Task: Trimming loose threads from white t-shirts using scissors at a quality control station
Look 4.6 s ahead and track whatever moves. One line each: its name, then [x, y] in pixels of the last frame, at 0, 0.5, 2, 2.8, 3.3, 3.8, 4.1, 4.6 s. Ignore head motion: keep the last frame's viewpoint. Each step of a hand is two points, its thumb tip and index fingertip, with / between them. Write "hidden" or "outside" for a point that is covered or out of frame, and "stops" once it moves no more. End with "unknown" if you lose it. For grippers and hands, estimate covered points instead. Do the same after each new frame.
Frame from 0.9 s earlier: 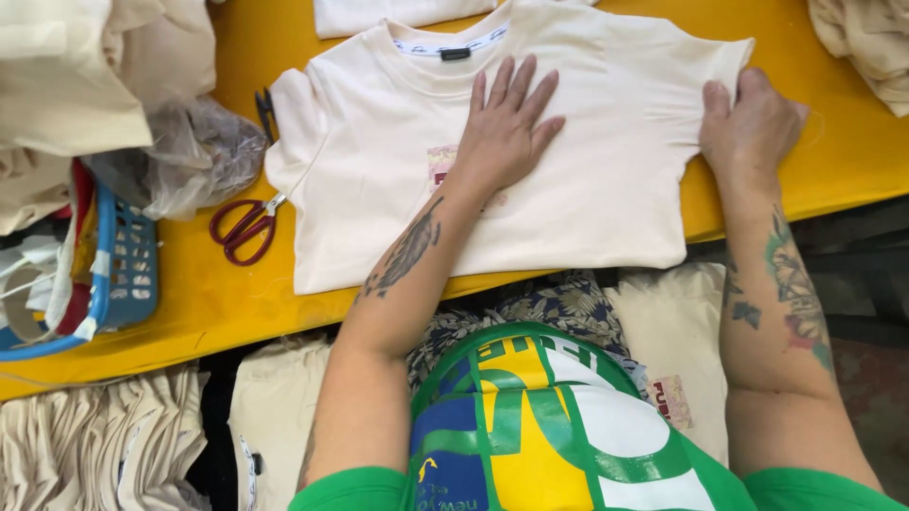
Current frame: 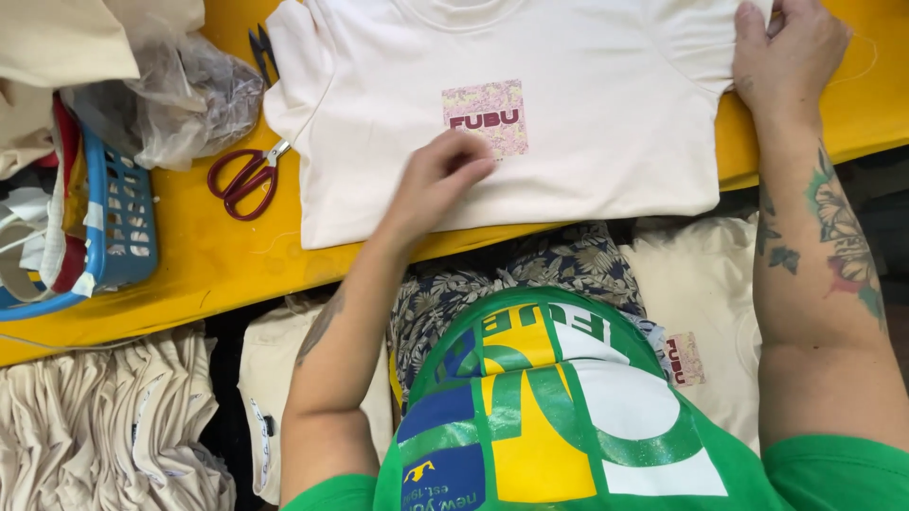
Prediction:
white FUBU t-shirt: [504, 102] [482, 96] [488, 103] [497, 108] [495, 99] [499, 92] [500, 98] [490, 106]
left hand: [492, 165]/[490, 162] [383, 318]/[376, 295] [242, 43]/[235, 28] [446, 48]/[458, 22] [472, 172]/[468, 166] [530, 197]/[516, 130] [349, 79]/[348, 56] outside
right hand: outside/[771, 42] [529, 24]/[532, 1] [371, 32]/outside [542, 127]/[540, 109] [561, 125]/[563, 114] [566, 149]/[567, 139] [574, 113]/[578, 93] outside

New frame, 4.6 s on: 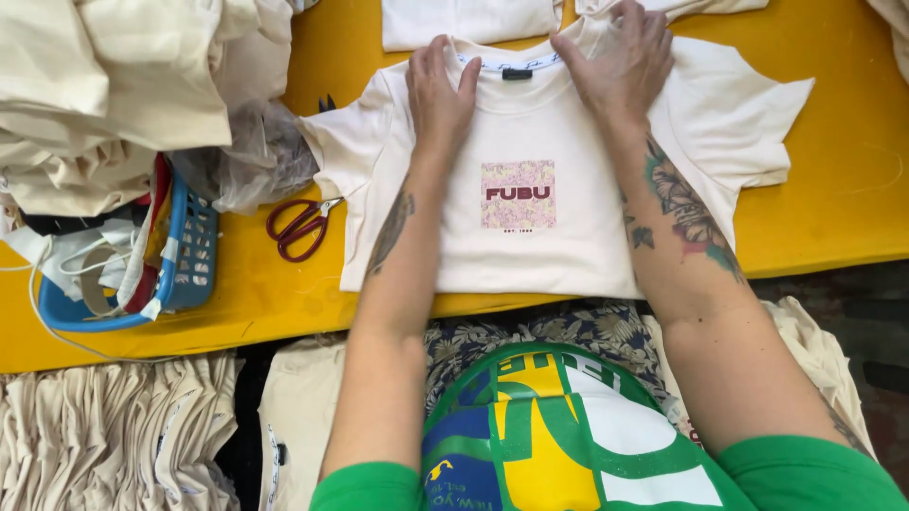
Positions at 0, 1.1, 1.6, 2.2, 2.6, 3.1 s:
white FUBU t-shirt: [525, 173] [513, 179] stops
left hand: [475, 60]/[445, 37] [415, 175]/[421, 148] [403, 167]/[411, 134] [416, 180]/[416, 159] [418, 182]/[417, 142] [414, 153]/[423, 134]
right hand: [555, 37]/[614, 15] [619, 158]/[614, 109] [614, 161]/[607, 135] [610, 167]/[585, 155] [610, 167]/[585, 156] [698, 155]/[757, 110]

